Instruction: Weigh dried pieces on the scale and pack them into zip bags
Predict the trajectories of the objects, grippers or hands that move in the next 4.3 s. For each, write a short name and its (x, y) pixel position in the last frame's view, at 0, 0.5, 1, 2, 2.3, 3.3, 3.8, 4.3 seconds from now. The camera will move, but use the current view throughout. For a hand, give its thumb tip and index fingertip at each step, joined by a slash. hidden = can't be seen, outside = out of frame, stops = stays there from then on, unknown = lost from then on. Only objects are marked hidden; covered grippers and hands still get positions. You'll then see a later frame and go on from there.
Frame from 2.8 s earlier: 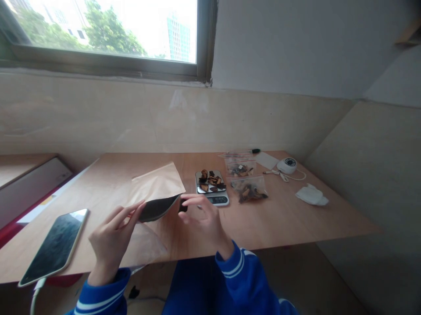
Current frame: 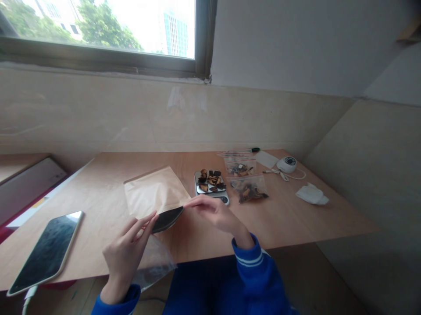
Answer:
clear zip bag with red seal: (155, 262) (153, 263) (153, 265) (170, 255) (175, 252) (205, 213) (203, 215) (187, 195)
left hand: (153, 219)/(151, 212) (155, 222)/(151, 215) (154, 222)/(152, 215) (169, 210)/(170, 207) (172, 206)/(174, 205) (205, 238)/(203, 220) (185, 230)/(184, 230) (185, 207)/(182, 209)
right hand: (195, 209)/(185, 206) (207, 181)/(207, 173) (209, 186)/(203, 174) (185, 237)/(180, 225) (182, 247)/(179, 241) (209, 225)/(203, 223) (221, 213)/(217, 213) (214, 190)/(218, 177)

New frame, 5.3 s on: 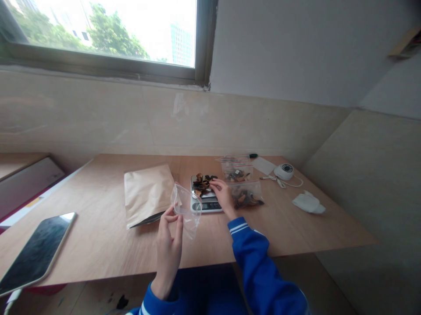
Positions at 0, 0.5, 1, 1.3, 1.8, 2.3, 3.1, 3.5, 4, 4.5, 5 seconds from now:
clear zip bag with red seal: (187, 210) (190, 211) (189, 214) (189, 215) (187, 216) (188, 217) (185, 216) (186, 217) (188, 216) (186, 221) (184, 223)
pinch of brown dried peel pieces: (209, 186) (191, 200) (188, 224) (188, 225) (186, 226) (187, 226) (185, 228) (185, 228) (187, 226) hidden hidden
pinch of dark dried peel pieces: hidden hidden (214, 190) (214, 190) (214, 191) (199, 188) hidden hidden hidden hidden hidden
curled orange-brown dried peel: (198, 192) (198, 192) (198, 192) (198, 192) (198, 192) (198, 192) (203, 191) (206, 190) (193, 191) hidden hidden
left hand: (181, 218)/(179, 221) (185, 218)/(183, 220) (182, 221)/(181, 224) (184, 222)/(181, 225) (179, 223)/(178, 227) (181, 223)/(179, 226) (178, 225)/(177, 227) (179, 224)/(178, 227) (181, 223)/(180, 225) (176, 225)/(175, 227) (175, 225)/(174, 229)
right hand: (212, 184)/(209, 183) (197, 196)/(192, 188) (222, 198)/(220, 194) (220, 195)/(218, 195) (216, 191)/(214, 188) (205, 195)/(203, 191) (202, 193)/(201, 185) (205, 192)/(203, 186) (197, 195)/(194, 189) (198, 185)/(197, 175) (201, 185)/(197, 182)

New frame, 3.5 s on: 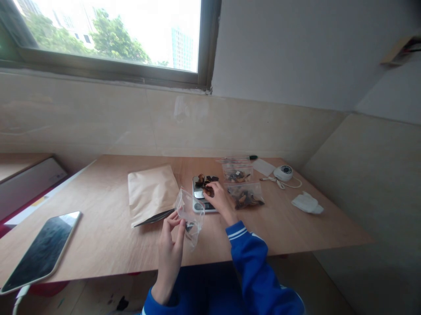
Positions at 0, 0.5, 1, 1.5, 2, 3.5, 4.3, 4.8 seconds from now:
clear zip bag with red seal: (189, 216) (191, 215) (190, 220) (187, 221) (189, 222) (189, 221) (188, 221) (184, 224)
curled orange-brown dried peel: (208, 190) (197, 190) hidden hidden hidden hidden hidden hidden
clump of dark curled dried peels: (201, 179) (201, 179) (201, 181) (201, 182) (203, 176) (197, 218) (194, 217) (191, 221)
left hand: (183, 222)/(181, 226) (184, 222)/(183, 224) (180, 223)/(179, 226) (179, 223)/(177, 227) (179, 223)/(178, 228) (178, 223)/(176, 228) (171, 221)/(171, 226) (166, 223)/(166, 228)
right hand: (206, 192)/(205, 186) (200, 194)/(197, 189) (200, 185)/(198, 176) (203, 186)/(198, 182) (205, 180)/(204, 177) (217, 178)/(213, 175) (213, 182)/(209, 177) (216, 179)/(214, 179)

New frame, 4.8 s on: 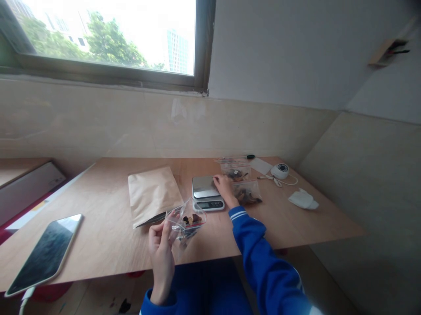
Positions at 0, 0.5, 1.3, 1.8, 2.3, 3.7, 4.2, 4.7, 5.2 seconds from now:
clear zip bag with red seal: (185, 222) (189, 221) (204, 221) (203, 219) (205, 222) (216, 215) (212, 222) (215, 225) (214, 225)
flat dark dried peel piece: (214, 179) (204, 189) hidden hidden hidden hidden hidden hidden hidden
left hand: (168, 222)/(168, 226) (172, 219)/(171, 223) (193, 211)/(196, 209) (185, 203)/(186, 208) (190, 211)/(192, 214) (191, 214)/(194, 213) (184, 212)/(186, 211) (190, 215)/(190, 216) (187, 217)/(189, 215)
right hand: (215, 179)/(213, 179) (208, 191)/(202, 187) (220, 205)/(219, 209) (226, 204)/(220, 208) (225, 207)/(220, 207) (236, 207)/(230, 203) (241, 210)/(234, 208) (248, 211)/(241, 211) (247, 210)/(238, 212)

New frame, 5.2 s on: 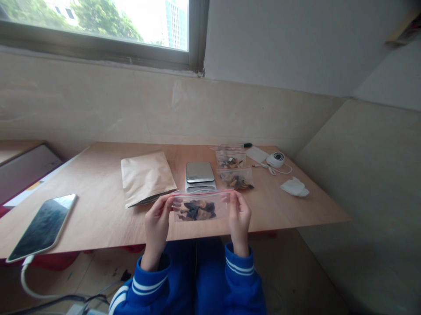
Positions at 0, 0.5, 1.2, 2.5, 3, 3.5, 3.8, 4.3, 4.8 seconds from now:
left hand: (173, 198)/(177, 197) (174, 199)/(174, 200) (172, 199)/(174, 199) (174, 200)/(173, 201) (179, 201)/(179, 199) stops
right hand: (233, 194)/(225, 196) (232, 195)/(227, 196) (230, 195)/(224, 196) (225, 198)/(225, 200) (218, 198)/(218, 193) (219, 197)/(216, 198) stops

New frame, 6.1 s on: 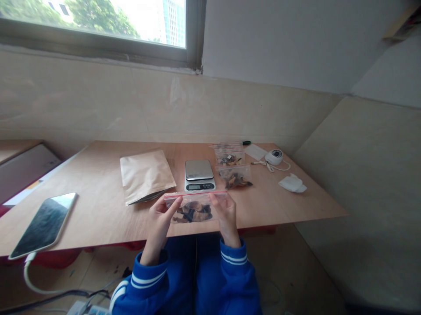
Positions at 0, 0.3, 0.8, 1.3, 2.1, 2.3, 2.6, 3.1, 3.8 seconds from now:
left hand: (182, 198)/(181, 198) (182, 199)/(179, 198) (186, 201)/(183, 198) (186, 201)/(185, 200) (189, 202)/(188, 197) (190, 201)/(189, 202) (189, 200)/(189, 200) (193, 204)/(193, 198) (193, 203)/(192, 203)
right hand: (210, 195)/(210, 193) (211, 194)/(211, 195) (212, 195)/(210, 192) (206, 196)/(205, 194) (202, 199)/(200, 195) (201, 198)/(200, 199) (202, 197)/(201, 198) (205, 199)/(200, 196) (198, 199)/(198, 201)

